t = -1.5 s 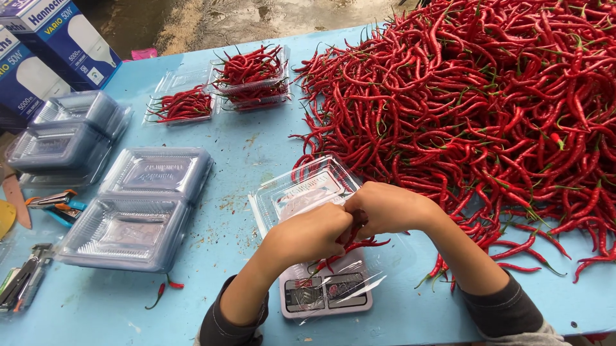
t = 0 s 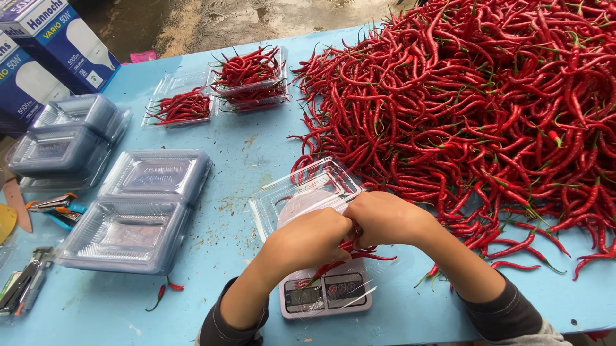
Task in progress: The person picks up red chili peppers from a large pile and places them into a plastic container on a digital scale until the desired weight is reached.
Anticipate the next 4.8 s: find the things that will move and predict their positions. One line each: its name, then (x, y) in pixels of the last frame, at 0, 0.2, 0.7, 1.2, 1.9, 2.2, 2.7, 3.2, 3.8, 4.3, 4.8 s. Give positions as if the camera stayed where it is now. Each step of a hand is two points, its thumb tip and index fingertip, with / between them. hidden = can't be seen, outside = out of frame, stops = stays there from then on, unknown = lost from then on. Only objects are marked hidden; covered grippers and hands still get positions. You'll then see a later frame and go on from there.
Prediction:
left hand: (347, 262)/(336, 245) (352, 258)/(342, 241) (349, 257)/(336, 241) (356, 256)/(345, 235) (360, 229)/(360, 207) (360, 220)/(359, 201) (360, 214)/(361, 196) (356, 203)/(362, 181) (357, 202)/(363, 176) (357, 195)/(366, 170) (361, 190)/(371, 165)
right hand: (359, 245)/(352, 233) (360, 243)/(356, 233) (362, 242)/(358, 233) (363, 234)/(362, 226) (400, 180)/(405, 164) (395, 188)/(401, 176) (380, 169)/(392, 160) (376, 163)/(386, 154) (380, 154)/(374, 147) (377, 158)/(376, 153) (376, 159)/(380, 156)

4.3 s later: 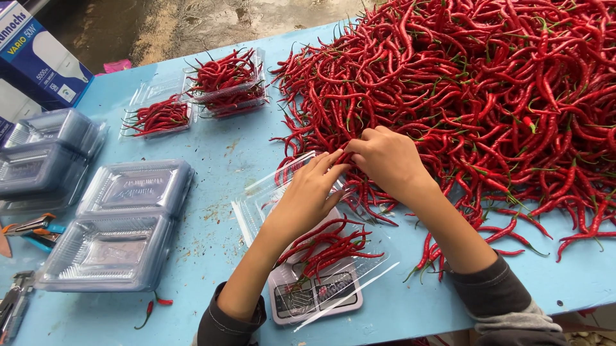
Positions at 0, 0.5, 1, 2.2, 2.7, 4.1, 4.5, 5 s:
clear plastic clamshell container: (309, 235) (309, 235) (308, 236) (302, 214) (295, 206) (296, 196) stops
left hand: (340, 194)/(347, 168) (342, 188)/(350, 163) (320, 191)/(332, 191) (293, 214)/(297, 213) (291, 218)/(296, 220) (310, 213)/(301, 199) (327, 205)/(320, 190) (330, 208)/(324, 192)
right hand: (358, 155)/(356, 150) (356, 156)/(359, 153) (340, 182)/(346, 175) (330, 191)/(333, 189) (327, 184)/(324, 180) (340, 164)/(340, 159) (366, 157)/(370, 149) (361, 167)/(364, 157)

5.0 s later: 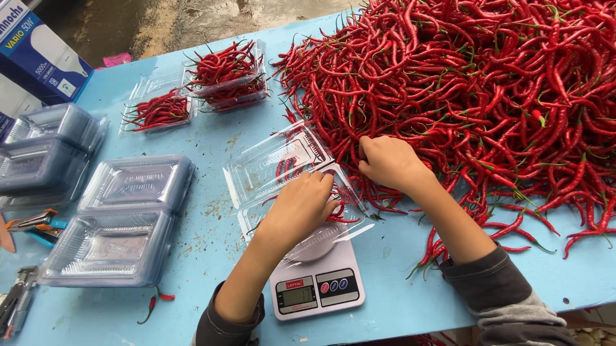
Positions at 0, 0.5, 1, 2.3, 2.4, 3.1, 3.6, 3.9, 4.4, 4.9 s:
red chili pepper: hidden hidden hidden (359, 179) (358, 178) (345, 165) (341, 167) (340, 167) (337, 162) (318, 166)
left hand: (331, 206)/(325, 189) (335, 206)/(329, 191) (343, 214)/(356, 189) (341, 205)/(345, 180) (342, 204)/(344, 181) (342, 185)/(333, 178) (352, 198)/(335, 191) (361, 198)/(337, 195) (352, 189)/(340, 193) (320, 173)/(319, 171)
right hand: (363, 163)/(366, 153) (368, 174)/(365, 151) (366, 176)/(362, 148) (370, 175)/(376, 172) (368, 174)/(374, 172) (356, 158)/(362, 163) (340, 160)/(344, 165) (338, 156)/(343, 166) (342, 151)/(346, 159) (340, 157)/(335, 157)

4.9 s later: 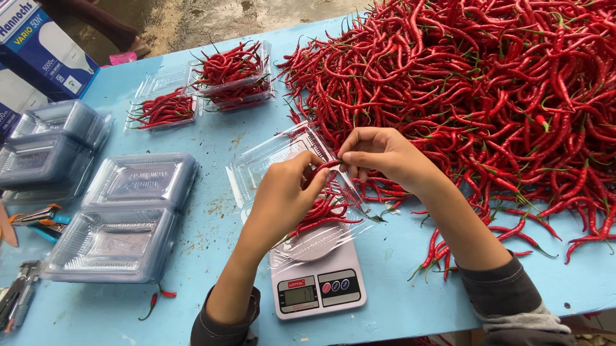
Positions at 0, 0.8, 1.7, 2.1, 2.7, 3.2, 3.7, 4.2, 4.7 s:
red chili pepper: (322, 167) (315, 181) (314, 193) (316, 195) hidden hidden hidden hidden hidden
left hand: (325, 174)/(324, 172) (299, 186)/(304, 176) (298, 214)/(295, 194) (304, 209)/(300, 190) (342, 193)/(340, 181) (359, 197)/(358, 188) (364, 154)/(365, 158) (365, 156)/(370, 158) (366, 165)/(372, 160)
right hand: (345, 159)/(339, 159) (337, 183)/(330, 178) (335, 201)/(329, 193) (336, 200)/(331, 192) (353, 179)/(352, 180) (396, 177)/(393, 174) (363, 178)/(375, 171) (375, 175)/(381, 168) (387, 168)/(388, 165)

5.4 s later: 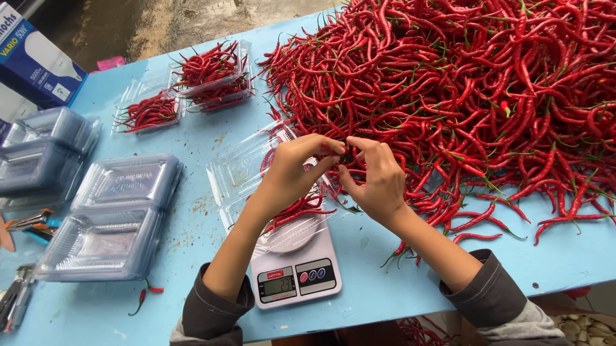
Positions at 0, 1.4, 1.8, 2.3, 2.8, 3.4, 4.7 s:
red chili pepper: (335, 154) (292, 195) stops
red chili pepper: hidden hidden hidden hidden hidden (327, 108) (324, 131)
left hand: (337, 161)/(344, 152) (277, 215)/(282, 204) (274, 209)/(280, 201) (287, 209)/(289, 199) (291, 181)/(288, 173) (313, 110)/(319, 104) (314, 127)/(316, 118)
right hand: (342, 164)/(349, 140) (313, 194)/(306, 197) (313, 195)/(308, 196) (315, 197)/(309, 196) (325, 167)/(319, 164) (334, 117)/(334, 102) (335, 117)/(338, 111)

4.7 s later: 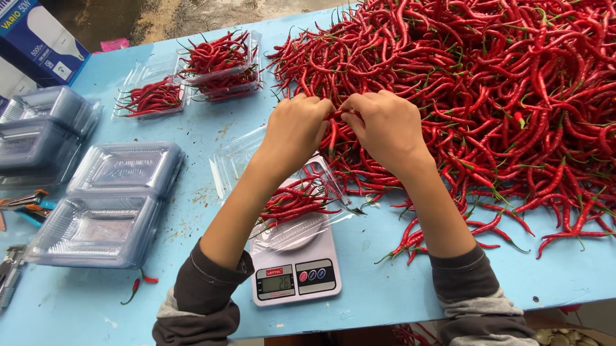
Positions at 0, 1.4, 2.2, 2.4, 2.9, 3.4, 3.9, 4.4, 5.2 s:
red chili pepper: (333, 130) (295, 183) (308, 190) hidden hidden hidden hidden hidden hidden
red chili pepper: hidden hidden (313, 151) (321, 148) (319, 152) (313, 151) (306, 167) (288, 177) (283, 183)
left hand: (323, 126)/(325, 117) (281, 194)/(283, 192) (302, 175)/(294, 165) (304, 174)/(305, 162) (308, 180)/(308, 167) (302, 167)/(304, 160) (292, 174)/(293, 173) (269, 181)/(271, 180) (269, 186)/(277, 183)
right hand: (346, 116)/(350, 110) (300, 190)/(302, 182) (327, 143)/(326, 140) (339, 137)/(337, 132) (336, 154)/(335, 142) (325, 158)/(323, 147) (314, 169)/(314, 160) (304, 178)/(304, 170) (290, 179)/(292, 177)

